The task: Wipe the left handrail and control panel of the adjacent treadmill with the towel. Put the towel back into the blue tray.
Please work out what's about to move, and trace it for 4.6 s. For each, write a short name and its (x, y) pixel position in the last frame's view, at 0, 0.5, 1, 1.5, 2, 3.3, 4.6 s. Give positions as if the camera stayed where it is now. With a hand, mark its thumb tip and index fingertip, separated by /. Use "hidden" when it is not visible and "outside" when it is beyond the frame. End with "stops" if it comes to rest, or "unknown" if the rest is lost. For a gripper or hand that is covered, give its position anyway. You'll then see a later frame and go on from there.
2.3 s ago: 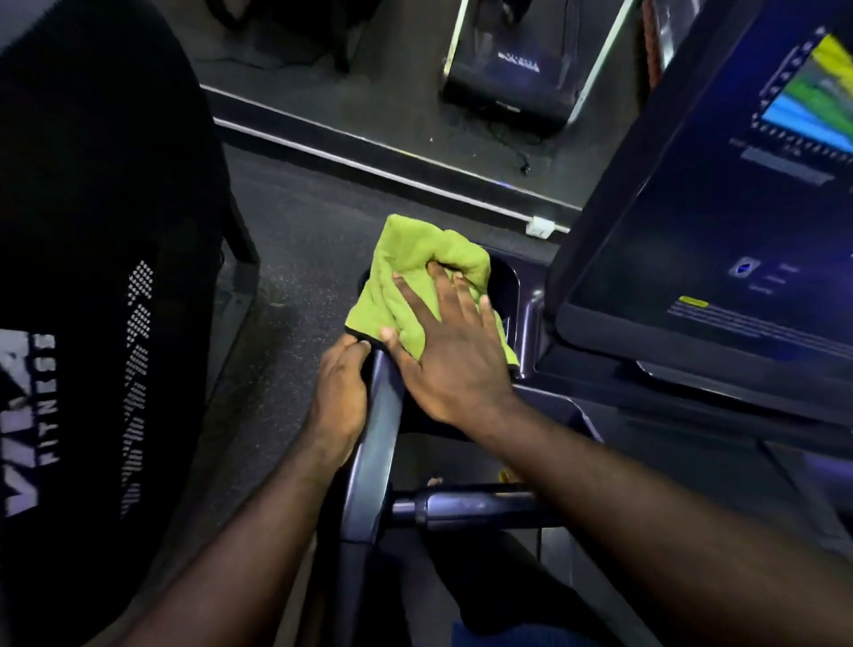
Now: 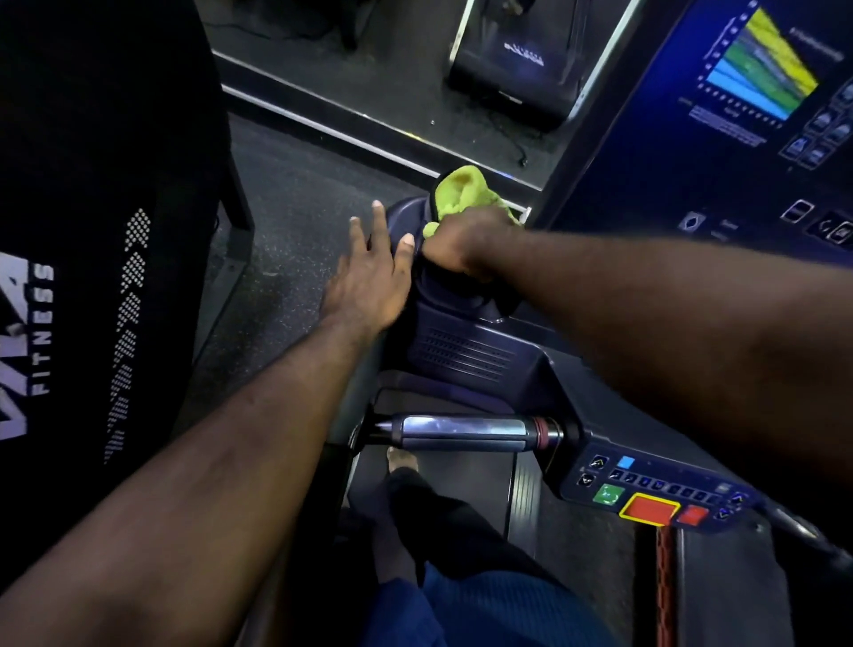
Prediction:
green and black towel: (464, 200) (475, 200) (434, 282) outside hidden hidden hidden
left hand: (410, 237)/(379, 206) (409, 237)/(377, 205) (379, 364)/(335, 369) outside unknown
right hand: (424, 236)/(449, 252) (445, 209)/(454, 231) (393, 286)/(411, 307) outside unknown

